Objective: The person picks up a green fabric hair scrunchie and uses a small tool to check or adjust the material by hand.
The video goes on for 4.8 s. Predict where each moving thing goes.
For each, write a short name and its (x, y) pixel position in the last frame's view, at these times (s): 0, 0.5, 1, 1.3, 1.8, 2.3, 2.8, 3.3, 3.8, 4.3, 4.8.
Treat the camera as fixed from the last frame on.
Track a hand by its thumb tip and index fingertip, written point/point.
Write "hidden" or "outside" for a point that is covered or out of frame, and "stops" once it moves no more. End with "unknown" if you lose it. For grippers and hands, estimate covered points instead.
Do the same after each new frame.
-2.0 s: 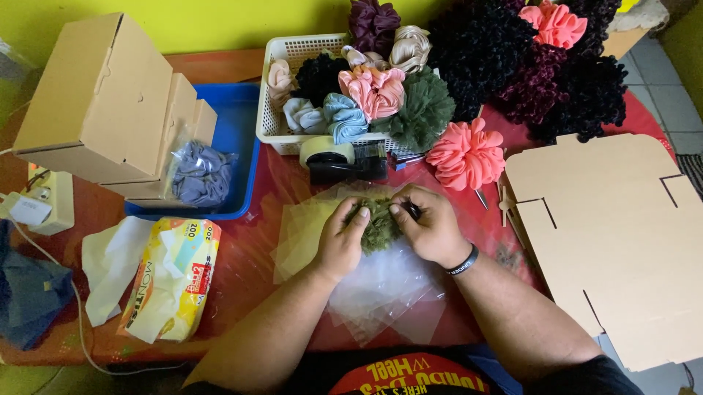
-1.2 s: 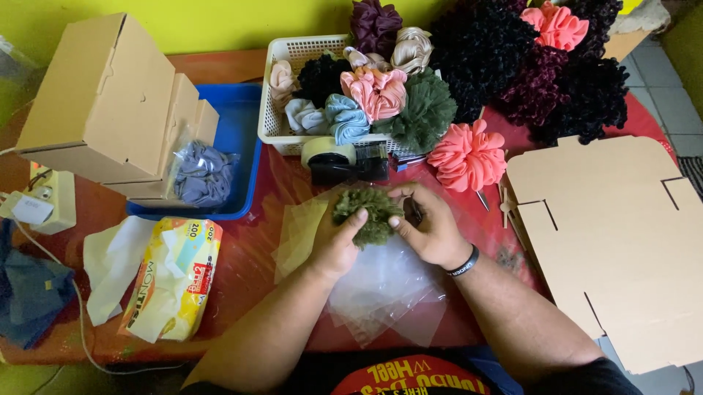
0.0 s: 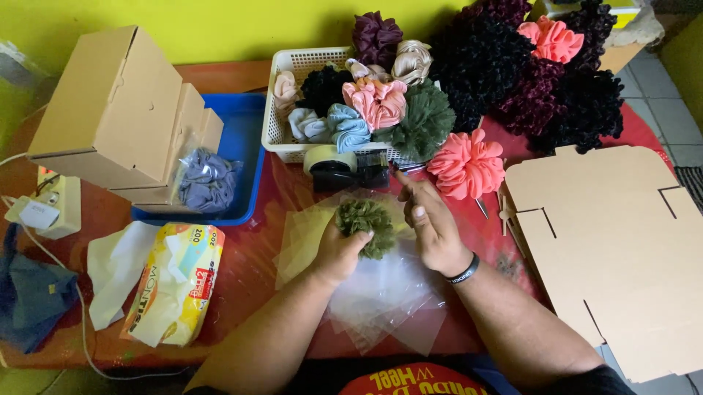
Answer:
small black thread snips: (404, 184) (404, 216) (404, 221) (405, 223) (404, 224) (407, 217) (434, 214) (411, 224) (420, 213) (409, 198) (409, 205)
left hand: (371, 235)/(366, 207) (364, 235)/(366, 201) (368, 238)/(370, 203) (369, 239)/(371, 202) (367, 243)/(369, 208) (369, 243)/(369, 210) (375, 236)/(369, 200) (380, 232)/(377, 206) (387, 232)/(373, 206) (376, 221)/(371, 202) (380, 231)/(372, 212)
right hand: (423, 205)/(400, 178) (395, 219)/(386, 199) (390, 223)/(387, 210) (388, 225)/(386, 212) (387, 224)/(385, 215) (399, 217)/(394, 211) (414, 205)/(411, 211) (376, 245)/(387, 199) (401, 210)/(397, 204) (404, 202)/(400, 176) (407, 204)/(398, 189)

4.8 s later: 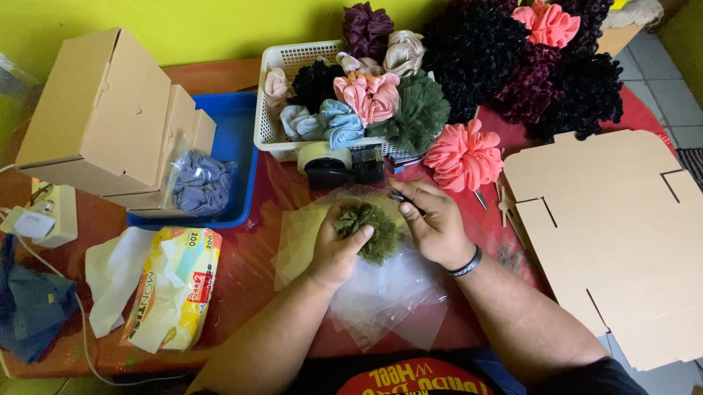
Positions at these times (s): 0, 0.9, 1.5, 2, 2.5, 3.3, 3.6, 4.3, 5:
olive green ruffled scrunchie: (369, 229) (364, 225) (367, 227) (370, 220) (372, 228) (367, 216) (365, 224) (372, 222) (372, 215)
small black thread snips: (404, 201) (402, 217) (421, 210) (407, 215) (409, 217) (410, 216) (403, 217) (419, 203) (413, 203)
left hand: (376, 228)/(368, 208) (371, 232)/(361, 212) (373, 233)/(365, 211) (370, 218)/(362, 206) (378, 226)/(368, 209) (374, 213)/(368, 202) (371, 217)/(364, 206) (380, 225)/(369, 202) (376, 218)/(360, 201)
right hand: (402, 199)/(392, 185) (393, 217)/(384, 203) (409, 210)/(400, 200) (373, 238)/(384, 196) (384, 216)/(385, 212) (374, 231)/(385, 200) (380, 217)/(384, 211) (396, 202)/(394, 201) (383, 208)/(384, 191)

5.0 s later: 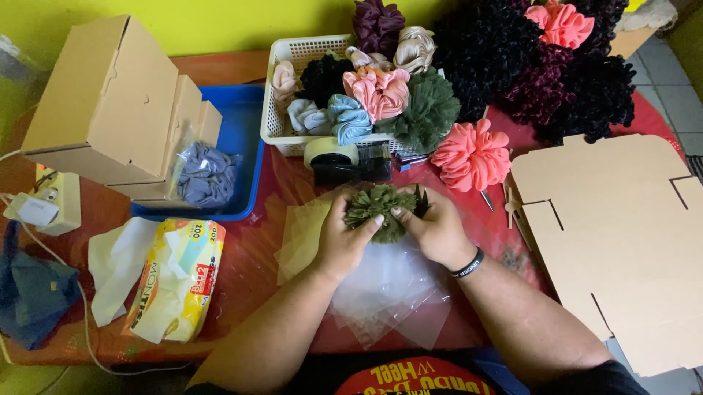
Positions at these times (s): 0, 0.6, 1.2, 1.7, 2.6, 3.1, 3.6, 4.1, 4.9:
olive green ruffled scrunchie: (379, 212) (378, 211) (381, 216) (380, 212) (383, 221) (384, 220) (382, 227) (380, 229) (380, 234)
left hand: (383, 215)/(367, 198) (389, 217)/(364, 194) (376, 226)/(372, 205) (381, 225)/(376, 202) (373, 211)/(376, 195) (369, 215)/(374, 197) (368, 217)/(379, 202) stops
right hand: (390, 205)/(392, 188) (392, 202)/(398, 195) (408, 190)/(405, 193) (387, 214)/(394, 192) (391, 220)/(396, 205) (385, 224)/(395, 213) (426, 208)/(395, 195) (403, 206)/(400, 184) (400, 211)/(398, 202)

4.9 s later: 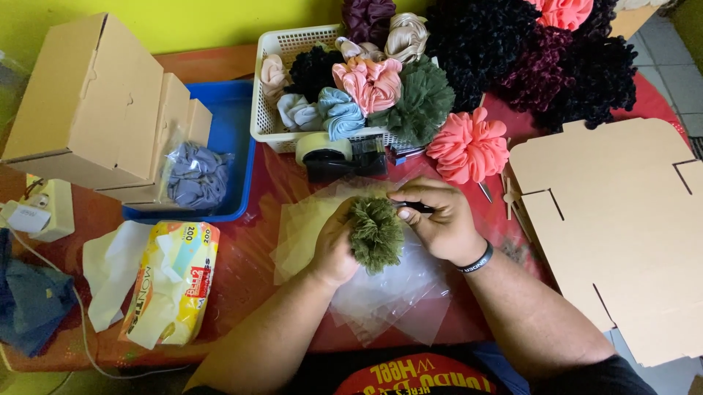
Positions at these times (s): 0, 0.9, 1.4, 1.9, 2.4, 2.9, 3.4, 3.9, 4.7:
olive green ruffled scrunchie: (375, 232) (365, 225) (375, 209) (368, 211) (373, 220) (371, 218) (367, 218) (369, 219) (372, 222)
small black thread snips: (413, 205) (417, 210) (410, 215) (418, 206) (419, 206) (411, 186) (410, 200) (402, 208) (403, 209)
left hand: (362, 214)/(375, 203) (360, 211)/(368, 198) (363, 212)/(358, 185) (382, 222)/(376, 193) (368, 222)/(372, 188) (358, 220)/(367, 189) (355, 220)/(368, 197) (361, 219)/(378, 202) (366, 223)/(386, 212)
right hand: (394, 207)/(392, 198) (392, 224)/(390, 196) (388, 227)/(386, 200) (403, 213)/(392, 204) (388, 210)/(393, 198) (421, 191)/(402, 167) (401, 206)/(396, 185) (389, 212)/(390, 192) (390, 208)/(390, 196)

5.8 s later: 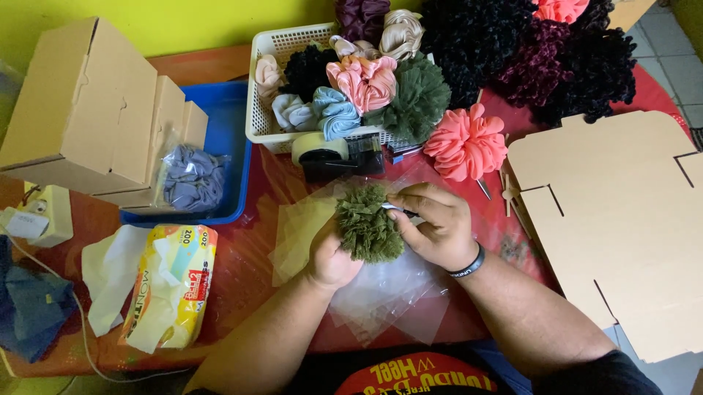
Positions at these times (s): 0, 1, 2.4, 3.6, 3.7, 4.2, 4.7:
olive green ruffled scrunchie: (368, 223) (367, 229) (369, 226) (365, 217) (361, 215) (358, 206) (361, 207)
left hand: (358, 225)/(377, 206) (351, 216)/(379, 207) (353, 216)/(378, 203) (357, 218)/(366, 185) (356, 224)/(360, 196) (357, 222)/(349, 196) (359, 220)/(349, 192)

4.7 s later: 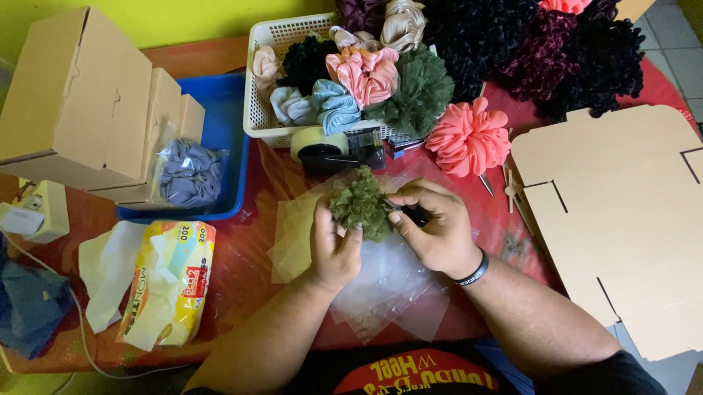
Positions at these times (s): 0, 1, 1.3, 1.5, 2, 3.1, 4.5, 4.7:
olive green ruffled scrunchie: (361, 204) (359, 205) (355, 207) (365, 214) (377, 205) (368, 205) (368, 216) (371, 220)
small black thread snips: (406, 211) (426, 193) (436, 186) (419, 196) (419, 199) (407, 204) (410, 204) (410, 199)
left hand: (359, 217)/(349, 188) (355, 218)/(349, 193) (342, 216)/(350, 180) (345, 202)/(369, 179) (370, 207)/(374, 185) (367, 205)/(352, 183) (350, 215)/(351, 200) (359, 212)/(367, 191)
right hand: (389, 211)/(390, 203) (432, 201)/(419, 185) (425, 188)/(418, 163) (392, 205)/(400, 175) (392, 195)/(394, 190) (377, 210)/(379, 192) (391, 219)/(382, 189) (391, 221)/(383, 193)

